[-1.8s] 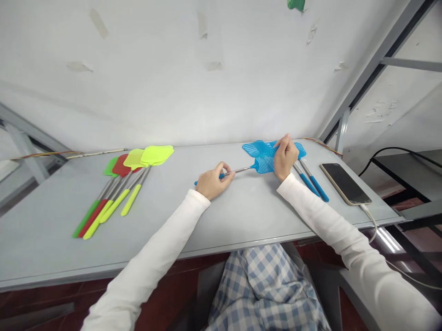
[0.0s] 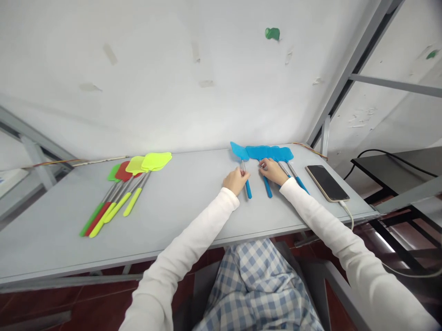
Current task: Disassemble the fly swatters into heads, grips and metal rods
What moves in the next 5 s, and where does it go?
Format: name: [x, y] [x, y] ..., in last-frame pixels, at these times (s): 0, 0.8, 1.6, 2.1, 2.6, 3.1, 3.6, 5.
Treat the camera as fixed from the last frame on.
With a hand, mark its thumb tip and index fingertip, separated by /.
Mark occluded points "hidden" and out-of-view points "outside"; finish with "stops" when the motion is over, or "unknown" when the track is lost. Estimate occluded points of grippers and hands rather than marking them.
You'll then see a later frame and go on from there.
neon yellow fly swatter: [144, 180] [144, 180] [143, 181] [162, 180] [228, 167] [238, 164] [232, 159] [242, 168]
left hand: [247, 173]/[244, 176] [253, 173]/[250, 177] [145, 189]/[138, 187] [161, 186]/[159, 184] [217, 174]/[218, 169] [233, 170]/[230, 168] [211, 165]/[207, 167] [199, 183]/[198, 181]
right hand: [261, 169]/[259, 166] [269, 167]/[269, 163] [243, 183]/[245, 176] [250, 179]/[247, 178] [237, 170]/[227, 164] [244, 164]/[244, 163] [255, 154]/[254, 155] [267, 154]/[273, 162]

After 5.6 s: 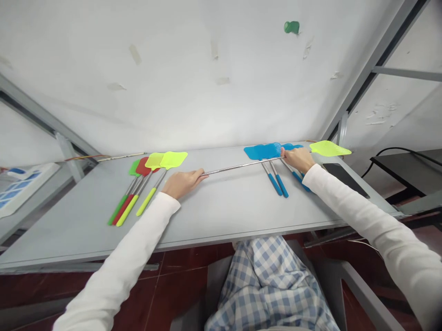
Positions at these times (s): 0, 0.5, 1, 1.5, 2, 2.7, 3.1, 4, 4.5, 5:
neon yellow fly swatter: [256, 162] [262, 167] [240, 162] [240, 171] [241, 169] [246, 164] [245, 165] [254, 164] [251, 166] [239, 166]
left hand: [207, 176]/[199, 179] [242, 174]/[232, 173] [219, 173]/[212, 174] [233, 176]/[225, 176] [236, 174]/[229, 174] [228, 175]/[219, 177] [217, 174]/[209, 176] [213, 180]/[204, 183] [199, 184]/[191, 189] [179, 183]/[170, 189]
right hand: [281, 151]/[288, 159] [250, 162]/[256, 167] [280, 151]/[275, 149] [273, 168]/[268, 166] [267, 167]/[260, 158] [266, 161]/[261, 159] [268, 160]/[267, 160] [284, 149]/[290, 157] [283, 154]/[289, 159] [293, 154]/[305, 131]

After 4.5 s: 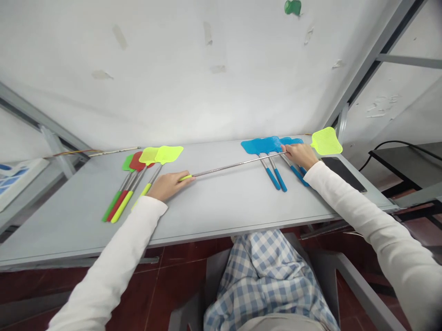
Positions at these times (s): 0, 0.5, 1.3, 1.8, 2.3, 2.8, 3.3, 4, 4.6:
neon yellow fly swatter: [249, 161] [236, 161] [236, 160] [243, 161] [247, 163] [246, 170] [241, 167] [242, 171] [235, 166]
left hand: [195, 179]/[187, 184] [174, 178]/[165, 185] [185, 177]/[175, 181] [189, 175]/[177, 179] [220, 173]/[210, 176] [231, 178]/[221, 178] [227, 177]/[218, 178] [230, 181]/[222, 182] [237, 174]/[235, 173]
right hand: [282, 148]/[287, 153] [291, 147]/[304, 124] [290, 148]/[299, 131] [284, 151]/[291, 155] [258, 154]/[266, 162] [246, 170]/[244, 162] [258, 149]/[263, 145] [257, 153]/[261, 150] [262, 162]/[265, 156]

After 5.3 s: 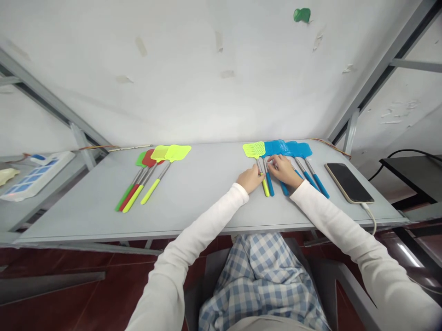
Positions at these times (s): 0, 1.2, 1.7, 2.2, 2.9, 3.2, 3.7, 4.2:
neon yellow fly swatter: [164, 171] [221, 158] [254, 167] [250, 165] [267, 157] [266, 161] [258, 163] [255, 162]
left hand: [265, 174]/[260, 174] [212, 171]/[211, 167] [245, 169]/[241, 171] [234, 169]/[231, 171] [236, 165]/[233, 163] [243, 169]/[235, 169] [214, 174]/[207, 176] [206, 175]/[201, 178]
right hand: [269, 165]/[267, 162] [275, 165]/[275, 161] [262, 165]/[261, 167] [262, 166]/[263, 168] [260, 153]/[265, 157] [267, 154]/[275, 161] [284, 151]/[291, 159] [287, 151]/[295, 158]

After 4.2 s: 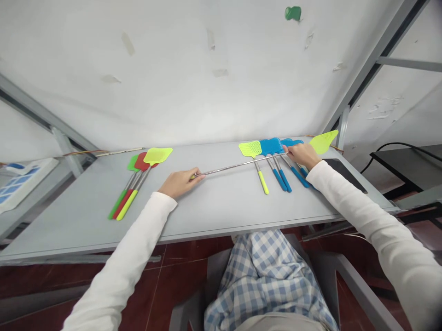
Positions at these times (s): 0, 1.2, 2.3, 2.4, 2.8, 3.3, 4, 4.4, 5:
neon yellow fly swatter: [257, 165] [257, 165] [257, 165] [257, 165] [257, 165] [257, 165] [261, 167] [264, 166] [269, 165]
neon yellow fly swatter: [253, 161] [236, 165] [233, 163] [236, 162] [245, 165] [247, 166] [252, 166] [257, 165] [263, 165]
left hand: [204, 176]/[199, 179] [219, 172]/[211, 174] [235, 167]/[236, 171] [238, 165]/[238, 171] [247, 165]/[244, 171] [260, 167]/[263, 158] [263, 168]/[272, 161] [268, 167]/[276, 161] [279, 169]/[286, 161]
right hand: [284, 149]/[291, 155] [271, 148]/[273, 141] [260, 161]/[261, 157] [256, 165]/[256, 157] [263, 158]/[261, 158] [274, 161]/[274, 157] [286, 160]/[286, 154] [287, 156]/[288, 151] [297, 152]/[299, 149]

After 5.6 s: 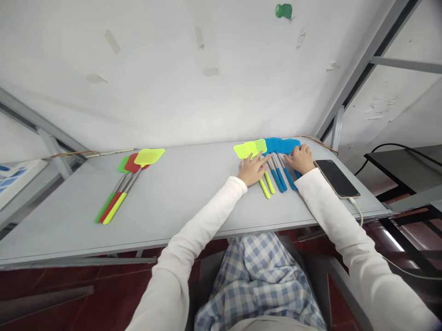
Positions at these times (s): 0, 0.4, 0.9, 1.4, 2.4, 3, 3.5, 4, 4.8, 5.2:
neon yellow fly swatter: [133, 181] [133, 181] [175, 163] [233, 169] [253, 162] [254, 160] [257, 160] [251, 163] [225, 163] [226, 162]
left hand: [267, 166]/[270, 157] [146, 179]/[133, 175] [172, 174]/[169, 168] [229, 172]/[230, 169] [236, 170]/[234, 168] [192, 178]/[191, 182] [188, 183]/[187, 173] [188, 182]/[184, 182] [174, 178]/[168, 181] [177, 176]/[169, 181]
right hand: [285, 156]/[292, 155] [281, 162]/[286, 165] [256, 169]/[254, 165] [246, 168]/[246, 166] [249, 160]/[258, 163] [291, 146]/[298, 155] [294, 147]/[300, 155] [288, 148]/[295, 155] [288, 148]/[290, 144] [286, 149]/[291, 150]

